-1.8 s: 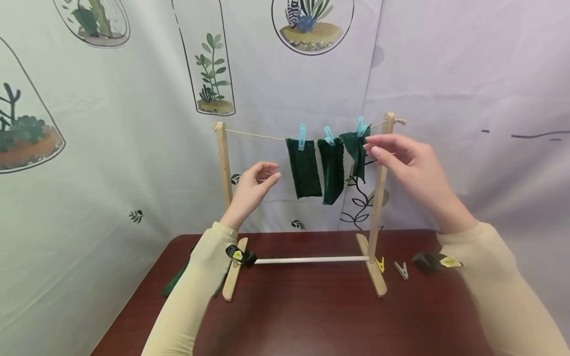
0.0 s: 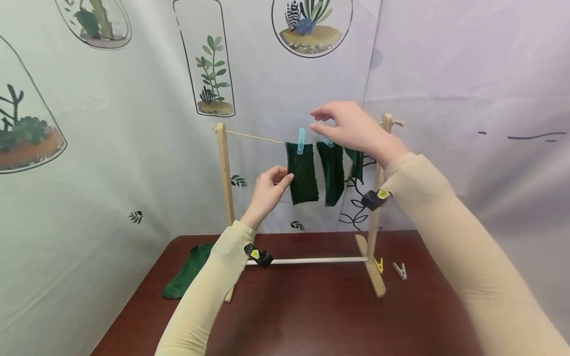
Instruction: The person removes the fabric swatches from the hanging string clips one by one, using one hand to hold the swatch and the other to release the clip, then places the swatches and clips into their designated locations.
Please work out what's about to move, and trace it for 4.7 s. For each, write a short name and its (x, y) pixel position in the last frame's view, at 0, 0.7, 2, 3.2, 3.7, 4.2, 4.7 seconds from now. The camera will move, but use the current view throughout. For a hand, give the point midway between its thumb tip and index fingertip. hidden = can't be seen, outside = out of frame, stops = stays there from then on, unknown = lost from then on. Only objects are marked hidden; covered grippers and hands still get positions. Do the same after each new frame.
dark green fabric swatch: (303, 173) (302, 174) (300, 176) (280, 199) (273, 210) (252, 216) (210, 221)
light blue clothespin: (301, 141) (301, 144) (299, 143) (300, 123) (310, 115) (342, 108) (389, 131)
left hand: (288, 176) (288, 176) (288, 173) (278, 175) (276, 187) (254, 193) (208, 196)
right hand: (308, 118) (297, 131) (294, 136) (297, 116) (309, 108) (342, 103) (394, 131)

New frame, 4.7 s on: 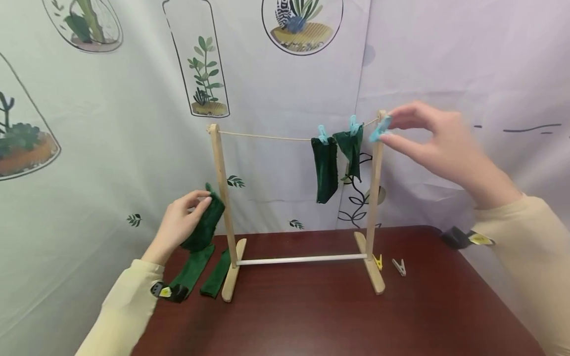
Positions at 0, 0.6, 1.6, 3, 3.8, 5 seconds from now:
dark green fabric swatch: (206, 222) (145, 255) (150, 315) (173, 324) (162, 325) (160, 322)
light blue clothespin: (380, 129) (436, 158) (436, 232) (421, 264) stops
left hand: (204, 197) (137, 229) (148, 293) (171, 326) (158, 328) (175, 284)
right hand: (385, 128) (442, 155) (437, 230) (423, 260) (420, 262) (425, 252)

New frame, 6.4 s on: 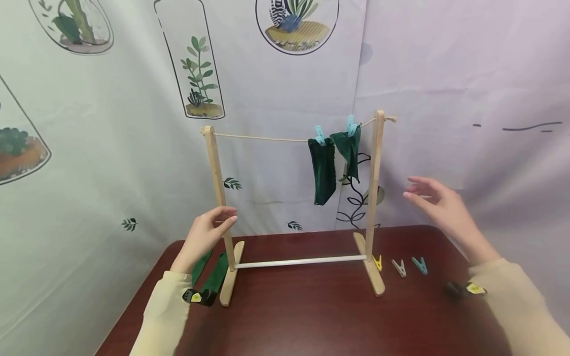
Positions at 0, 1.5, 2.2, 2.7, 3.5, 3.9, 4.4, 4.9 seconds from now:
dark green fabric swatch: (323, 171) (323, 171) (326, 172) (327, 174) (324, 176) (323, 176) (316, 181) (293, 203)
left hand: (232, 217) (300, 165) (313, 156) (316, 158) (312, 158) (314, 159) (310, 162) (295, 175)
right hand: (407, 187) (335, 130) (317, 129) (312, 128) (314, 127) (315, 130) (316, 119) (323, 118)

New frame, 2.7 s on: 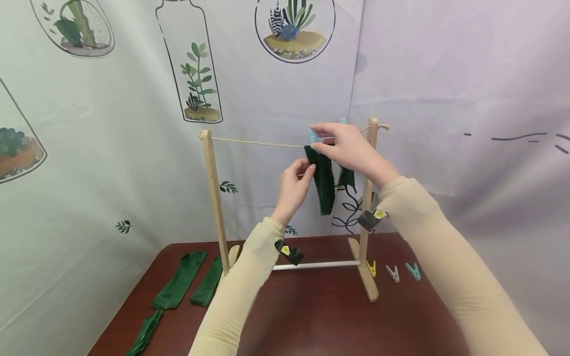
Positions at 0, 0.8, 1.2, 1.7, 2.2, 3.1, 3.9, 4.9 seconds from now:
dark green fabric swatch: (323, 179) (320, 181) (319, 181) (312, 186) (288, 208) (221, 231) (165, 274) (175, 329)
light blue clothespin: (314, 140) (317, 144) (317, 145) (317, 136) (323, 137) (370, 163) (406, 202) (409, 258)
left hand: (312, 163) (308, 163) (309, 164) (305, 167) (291, 179) (218, 201) (163, 245) (177, 308)
right hand: (308, 134) (310, 133) (311, 136) (312, 125) (318, 124) (369, 149) (408, 190) (406, 249)

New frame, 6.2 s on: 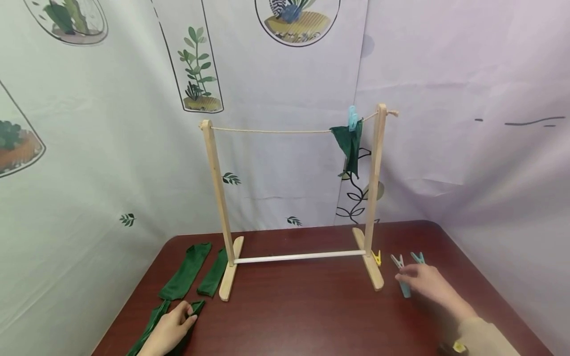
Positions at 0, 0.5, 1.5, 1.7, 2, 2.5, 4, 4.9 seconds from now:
left hand: (187, 324) (187, 322) (185, 308) (187, 297) (209, 277) (254, 237) (326, 162) (348, 156)
right hand: (397, 277) (395, 286) (401, 281) (403, 275) (401, 264) (395, 226) (363, 101) (346, 110)

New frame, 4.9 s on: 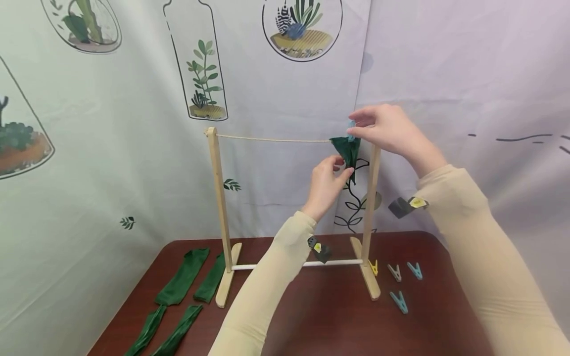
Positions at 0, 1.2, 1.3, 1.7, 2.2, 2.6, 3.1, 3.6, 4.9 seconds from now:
dark green fabric swatch: (347, 154) (344, 165) (344, 165) (343, 166) (337, 164) (325, 163) (313, 166) (291, 198) (217, 272)
light blue clothespin: (352, 131) (353, 131) (352, 131) (351, 133) (350, 130) (350, 129) (351, 126) (366, 134) (419, 206)
left hand: (347, 164) (335, 163) (333, 163) (330, 164) (320, 164) (308, 159) (297, 159) (284, 186) (216, 258)
right hand: (346, 121) (348, 122) (347, 124) (348, 124) (346, 119) (347, 118) (349, 116) (366, 127) (416, 199)

